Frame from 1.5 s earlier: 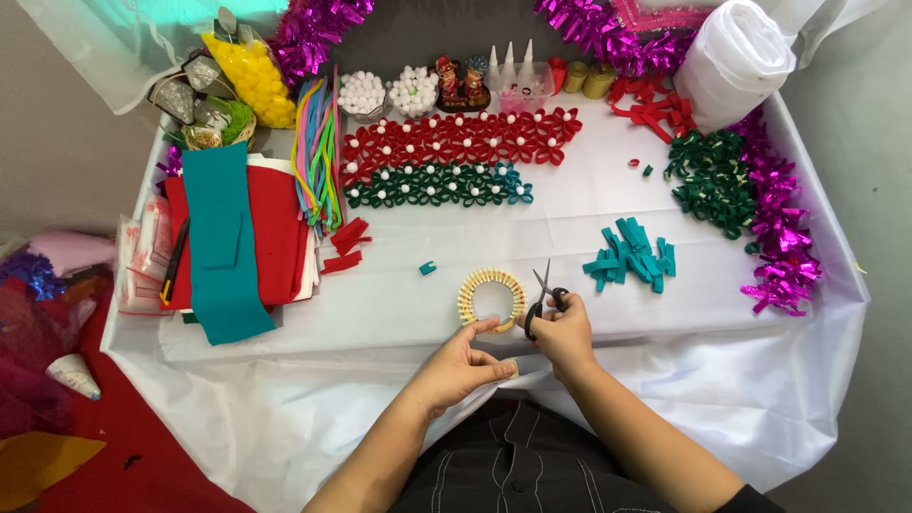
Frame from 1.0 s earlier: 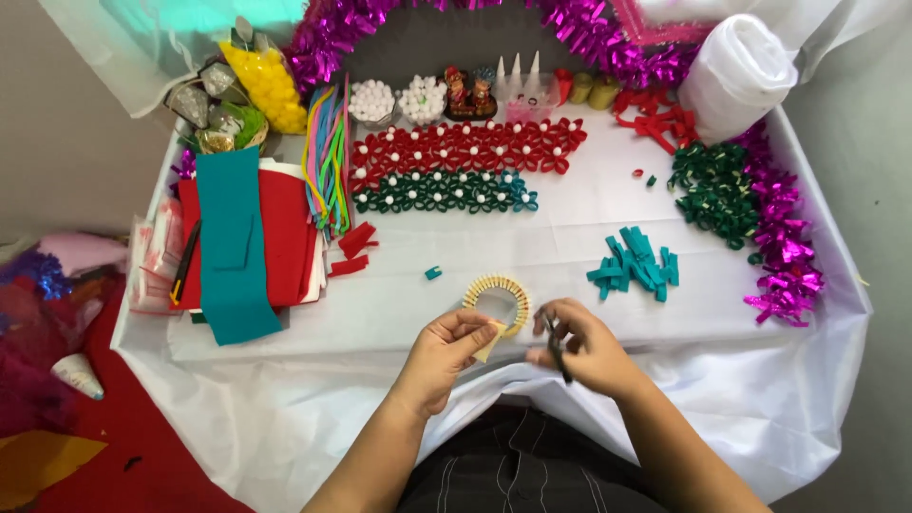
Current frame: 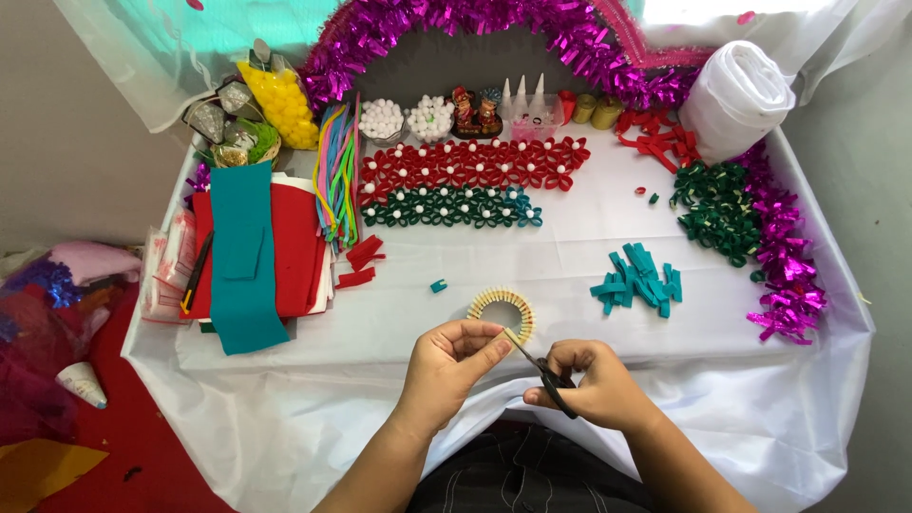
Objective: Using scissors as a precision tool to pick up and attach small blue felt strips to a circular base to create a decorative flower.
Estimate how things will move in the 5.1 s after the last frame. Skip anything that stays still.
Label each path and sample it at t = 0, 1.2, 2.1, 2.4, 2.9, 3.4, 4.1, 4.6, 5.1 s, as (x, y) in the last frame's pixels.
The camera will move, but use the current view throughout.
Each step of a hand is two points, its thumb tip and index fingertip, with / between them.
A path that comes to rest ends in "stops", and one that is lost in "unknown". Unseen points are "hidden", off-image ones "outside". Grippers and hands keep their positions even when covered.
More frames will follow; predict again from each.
black-handled scissors: (544, 373) (589, 324) (554, 322) (553, 320) (571, 317) (549, 360) (549, 359) (548, 359) (548, 368)
pale yellow piece of tape: (506, 336) (527, 380) hidden hidden hidden (480, 334) (508, 323) (508, 323) (479, 294)
left hand: (508, 346)/(502, 334) (527, 382)/(531, 327) (506, 358)/(501, 352) (506, 357)/(501, 352) (512, 353)/(500, 339) (479, 333)/(486, 317) (512, 324)/(513, 322) (510, 326)/(511, 325) (506, 338)/(472, 282)
right hand: (525, 398)/(569, 388) (547, 335)/(579, 316) (528, 343)/(559, 325) (527, 339)/(559, 320) (537, 324)/(564, 318) (517, 375)/(532, 353) (527, 383)/(575, 371) (528, 382)/(573, 376) (535, 389)/(565, 391)

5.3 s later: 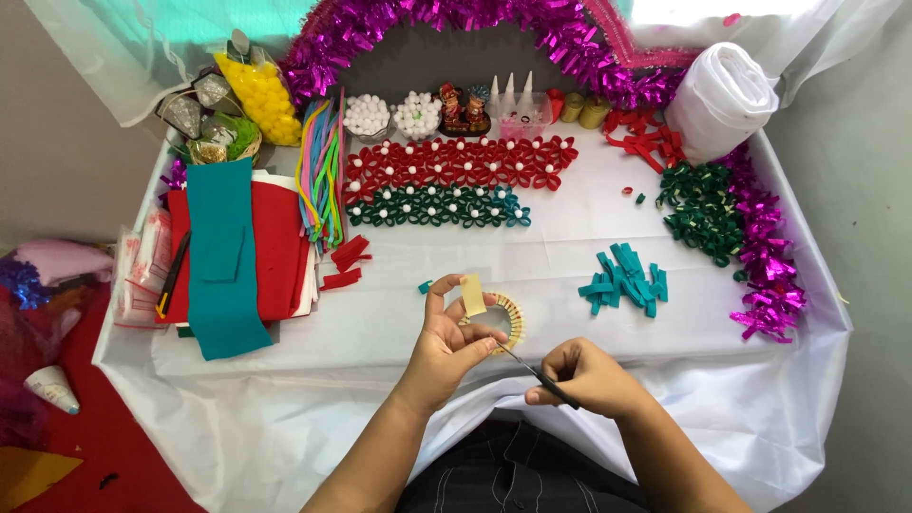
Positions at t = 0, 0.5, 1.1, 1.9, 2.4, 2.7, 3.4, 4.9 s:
black-handled scissors: (543, 379) (544, 386) (557, 355) (546, 328) (549, 331) (546, 335) (547, 332) (550, 364)
pale yellow piece of tape: (473, 295) (473, 295) (458, 292) (474, 318) (481, 324) (483, 328) (481, 328) (498, 352)
left hand: (495, 345)/(462, 279) (493, 345)/(468, 286) (481, 340)/(450, 285) (497, 370)/(468, 303) (501, 374)/(478, 308) (501, 373)/(485, 314) (499, 371)/(483, 314) (504, 336)/(502, 331)
right hand: (524, 402)/(554, 399) (527, 410)/(560, 395) (528, 382)/(549, 342) (514, 346)/(548, 329) (514, 345)/(547, 332) (512, 344)/(547, 337) (515, 340)/(550, 335) (529, 393)/(577, 378)

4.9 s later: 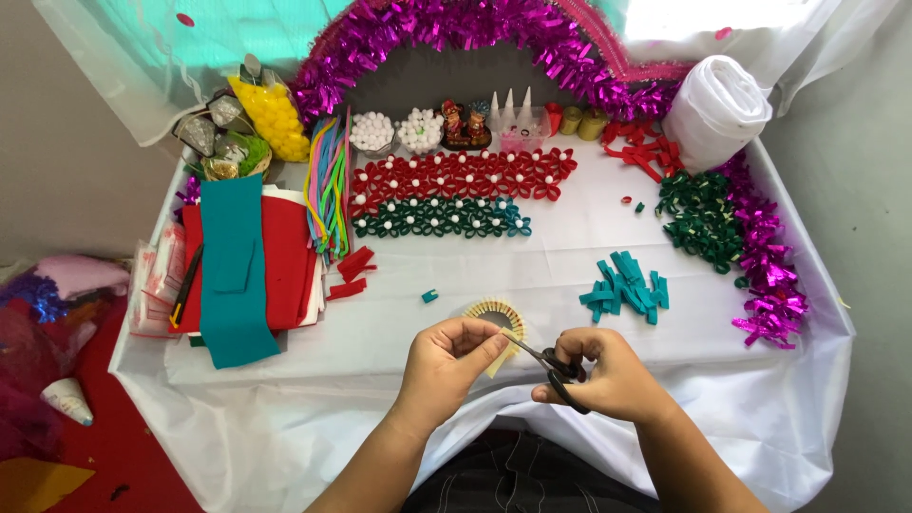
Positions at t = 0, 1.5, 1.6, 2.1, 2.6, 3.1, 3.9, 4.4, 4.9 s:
black-handled scissors: (551, 369) (566, 340) (565, 337) (573, 328) (547, 324) (541, 318) (536, 363) (543, 369) (544, 370)
pale yellow piece of tape: (500, 356) (488, 347) (490, 349) (476, 333) (484, 335) (485, 334) (491, 331) (500, 335) (501, 336)
left hand: (505, 341)/(504, 336) (480, 351)/(485, 333) (482, 352)/(486, 334) (498, 374)/(485, 318) (502, 353)/(491, 318) (506, 354)/(494, 319) (495, 329)/(489, 321) (505, 335)/(499, 328) (508, 339)/(502, 330)
right hand: (531, 397)/(579, 382) (523, 355)/(558, 327) (524, 352)/(559, 331) (533, 341)/(565, 318) (522, 349)/(547, 327) (518, 341)/(546, 325) (518, 392)/(544, 375) (524, 395)/(552, 384) (525, 394)/(553, 386)

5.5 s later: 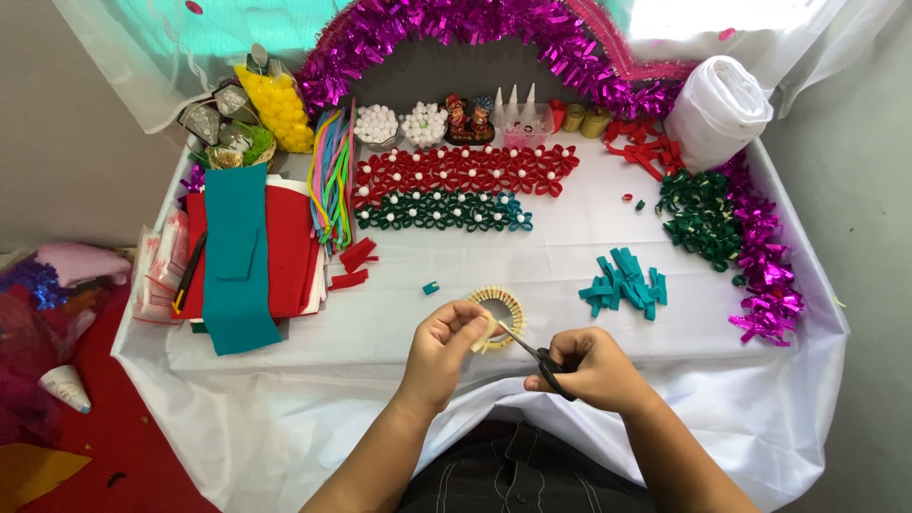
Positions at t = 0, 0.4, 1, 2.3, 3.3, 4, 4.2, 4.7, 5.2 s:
black-handled scissors: (543, 363) (538, 376) (557, 324) (548, 323) (529, 360) (538, 369) (546, 366) (544, 378) (580, 336)
pale yellow piece of tape: (483, 333) (475, 337) (479, 331) (470, 321) (482, 326) (481, 339) (481, 348) (480, 314) (475, 309)
left hand: (487, 318)/(489, 314) (465, 323)/(477, 313) (489, 333)/(487, 313) (481, 320)/(473, 306) (498, 328)/(485, 304) (496, 343)/(495, 315) (495, 355)/(497, 322) (486, 346)/(460, 274) (479, 346)/(449, 277)
right hand: (524, 382)/(557, 385) (537, 392)/(550, 413) (513, 333)/(548, 316) (521, 323)/(545, 324) (512, 380)/(541, 383) (521, 388)/(551, 389) (526, 384)/(555, 387) (531, 400)/(565, 414) (532, 359)/(561, 330)

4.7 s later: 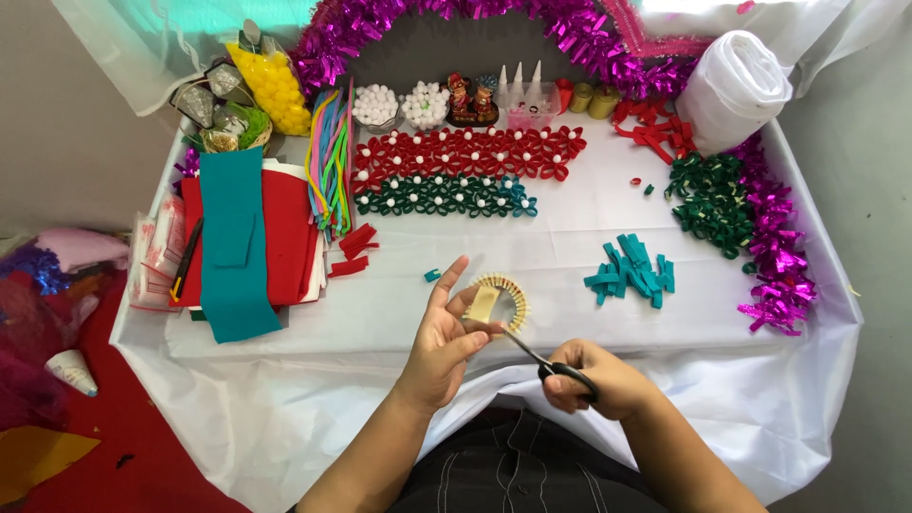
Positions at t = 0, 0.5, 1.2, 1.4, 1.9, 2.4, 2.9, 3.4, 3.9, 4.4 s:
black-handled scissors: (547, 368) (585, 325) (571, 335) (567, 326) (553, 296) (547, 288) (555, 289) (536, 343) (536, 358) (536, 360)
pale yellow piece of tape: (483, 304) (478, 298) (433, 290) (437, 296) (442, 300) (437, 293) (438, 293) (480, 303) (494, 321) (492, 323)
left hand: (489, 336)/(463, 262) (481, 336)/(451, 265) (448, 311)/(403, 267) (446, 311)/(403, 272) (438, 309)/(397, 280) (431, 305)/(408, 285) (433, 299)/(427, 302) (477, 303)/(472, 300) (491, 323)/(486, 322) (491, 323)/(483, 330)
right hand: (534, 390)/(569, 404) (535, 348)/(565, 319) (527, 340)/(558, 334) (526, 330)/(557, 323) (519, 304)/(550, 293) (519, 302)/(550, 292) (522, 298)/(554, 293) (517, 367)/(541, 355) (518, 382)/(548, 377) (514, 387)/(566, 379)

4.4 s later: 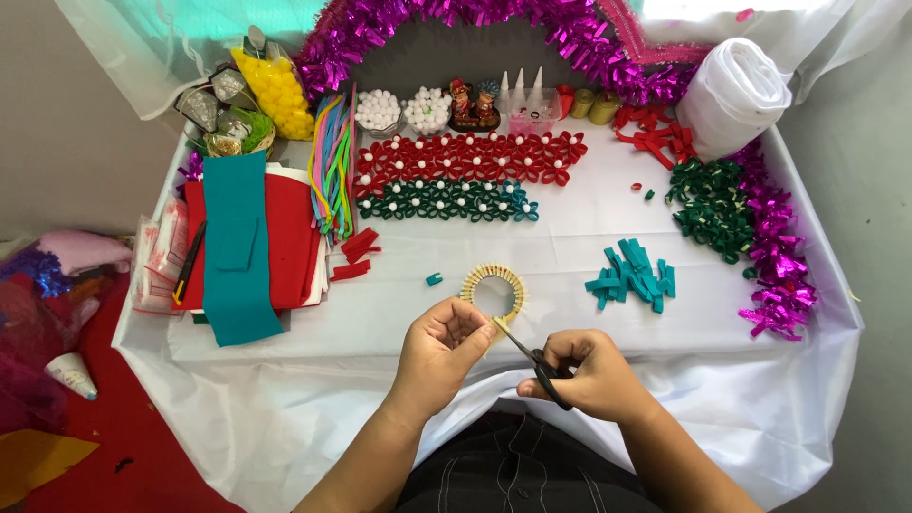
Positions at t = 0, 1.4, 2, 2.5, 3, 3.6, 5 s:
black-handled scissors: (539, 363) (569, 309) (548, 297) (560, 309) (536, 361) (536, 361) (567, 316)
pale yellow piece of tape: (494, 326) (477, 334) (474, 331) (479, 319) (488, 336) (493, 337) (473, 328)
left hand: (494, 326)/(486, 333) (476, 322)/(473, 323) (470, 319)/(466, 320) (480, 318)/(474, 305) (495, 328)/(492, 321) (502, 334)/(497, 328) (467, 313)/(468, 316)
right hand: (517, 390)/(569, 382) (533, 318)/(567, 303) (517, 309)/(549, 303) (530, 316)/(542, 311) (521, 387)/(549, 379) (521, 387)/(555, 384) (528, 322)/(562, 316)

